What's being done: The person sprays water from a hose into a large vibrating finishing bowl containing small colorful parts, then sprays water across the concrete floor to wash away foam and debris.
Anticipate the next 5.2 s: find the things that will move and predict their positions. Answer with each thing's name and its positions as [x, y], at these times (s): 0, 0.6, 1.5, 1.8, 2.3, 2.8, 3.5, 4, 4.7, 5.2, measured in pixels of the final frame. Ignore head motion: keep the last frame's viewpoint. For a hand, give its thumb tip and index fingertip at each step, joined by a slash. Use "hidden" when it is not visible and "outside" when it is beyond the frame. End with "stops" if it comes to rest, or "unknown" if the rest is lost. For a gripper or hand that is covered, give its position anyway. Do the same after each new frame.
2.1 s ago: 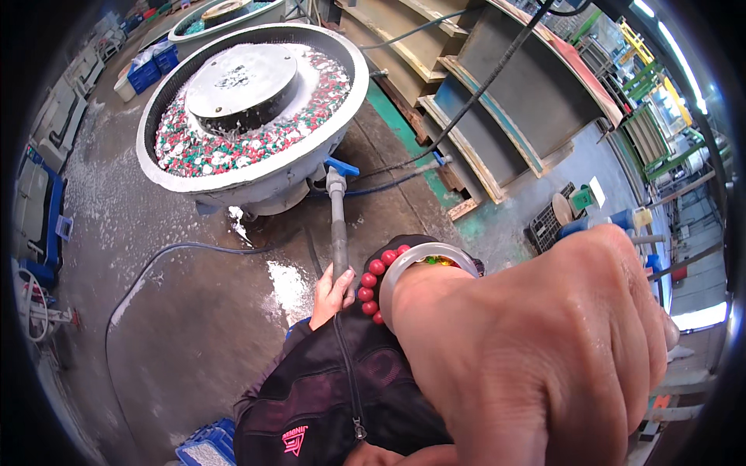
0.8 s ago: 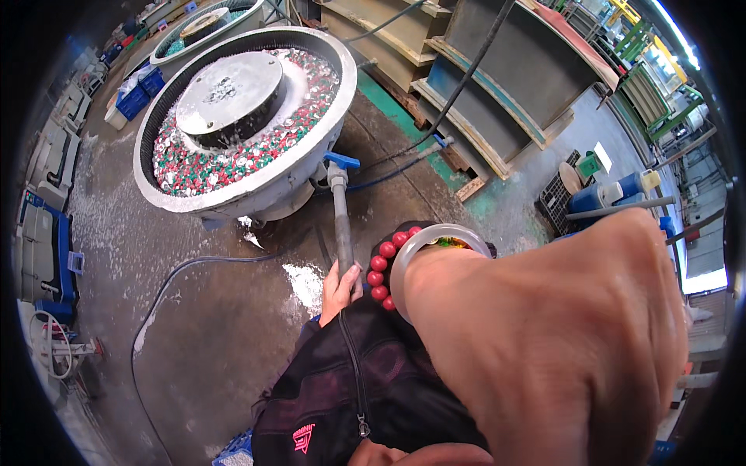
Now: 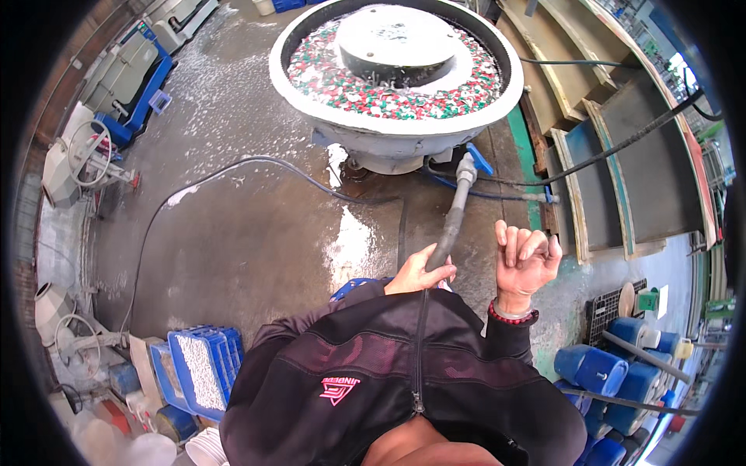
grey water hose with blue valve: [457, 210] [449, 199] [454, 206] [457, 210] [453, 203] [459, 212] [455, 209] [450, 203] [460, 197] [476, 181]
left hand: [457, 269]/[451, 261] [456, 261]/[450, 258] [461, 257]/[453, 247] [464, 257]/[458, 248] [462, 263]/[454, 249] [462, 266]/[456, 256] [454, 269]/[449, 263] [452, 266]/[446, 258] [464, 279]/[455, 267] [501, 256]/[488, 243]
right hand: [558, 235]/[529, 261] [542, 230]/[520, 255] [547, 221]/[527, 249] [548, 219]/[527, 246] [543, 213]/[524, 243] [546, 226]/[526, 253] [544, 232]/[519, 256] [485, 186]/[492, 164] [490, 127]/[467, 125] [482, 111]/[482, 132]

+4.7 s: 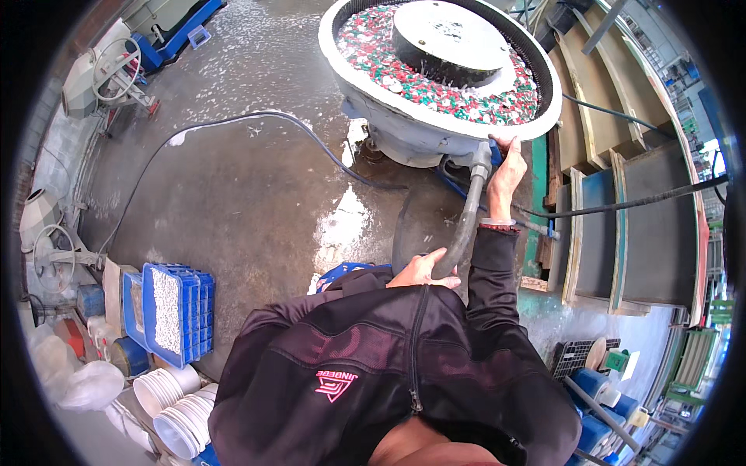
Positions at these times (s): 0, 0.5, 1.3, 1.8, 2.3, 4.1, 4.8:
grey water hose with blue valve: [473, 198] [493, 187] [512, 197] [534, 200] [538, 201] [546, 204] [521, 199]
left hand: [457, 280]/[450, 266] [498, 267]/[488, 252] [513, 269]/[506, 258] [526, 274]/[520, 261] [534, 273]/[528, 261] [542, 279]/[535, 267] [528, 271]/[524, 261]
right hand: [520, 139]/[498, 132] [515, 123]/[510, 143] [531, 139]/[525, 156] [559, 148]/[550, 166] [560, 146]/[554, 162] [566, 149]/[561, 167] [531, 139]/[527, 153]

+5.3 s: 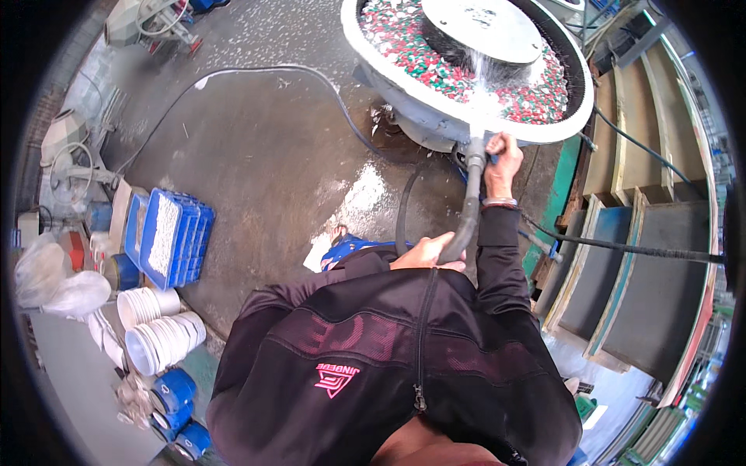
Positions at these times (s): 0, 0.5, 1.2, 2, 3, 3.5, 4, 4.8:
grey water hose with blue valve: [473, 186] [424, 187] [398, 144] [416, 136] [488, 186] [526, 200] [507, 168] [410, 115]
left hand: [462, 267]/[459, 253] [452, 270]/[444, 259] [432, 232]/[424, 218] [377, 209]/[385, 197] [442, 249]/[447, 237] [471, 275]/[474, 252] [485, 261]/[484, 248] [416, 194]/[413, 185]
right hand: [503, 134]/[495, 145] [432, 111]/[432, 132] [398, 66]/[398, 89] [469, 93]/[460, 110] [540, 156]/[527, 169] [584, 165]/[568, 180] [545, 109]/[533, 129] [427, 59]/[424, 77]

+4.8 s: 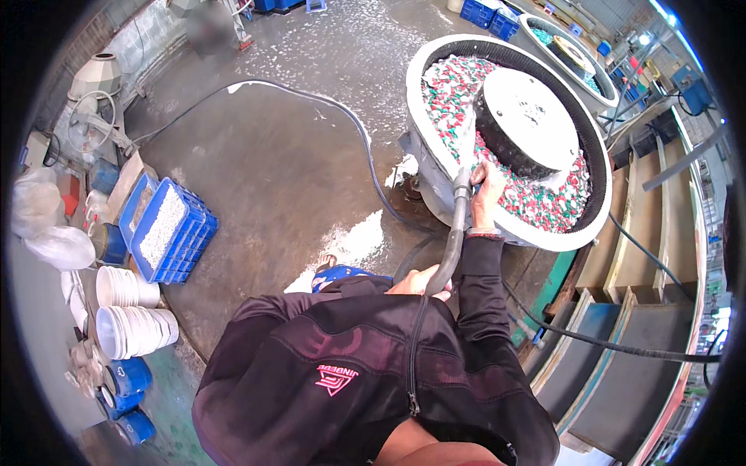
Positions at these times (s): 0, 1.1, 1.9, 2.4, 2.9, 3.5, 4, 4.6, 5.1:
grey water hose with blue valve: [459, 217] [363, 155] [356, 158] [364, 170] [430, 226] [415, 182] [432, 205] [485, 253] [500, 259]
left hand: [448, 295]/[446, 285] [325, 228]/[331, 222] [319, 228]/[327, 220] [316, 233]/[324, 226] [363, 275]/[376, 266] [387, 253]/[390, 244] [389, 257]/[394, 248] [431, 306]/[440, 295] [458, 312]/[460, 302]
right hand: [487, 161]/[479, 178] [411, 103]/[402, 120] [406, 106]/[396, 122] [423, 130]/[411, 144] [492, 200]/[476, 213] [460, 132]/[448, 146] [481, 172]/[469, 183] [538, 227]/[523, 237] [546, 230]/[534, 240]

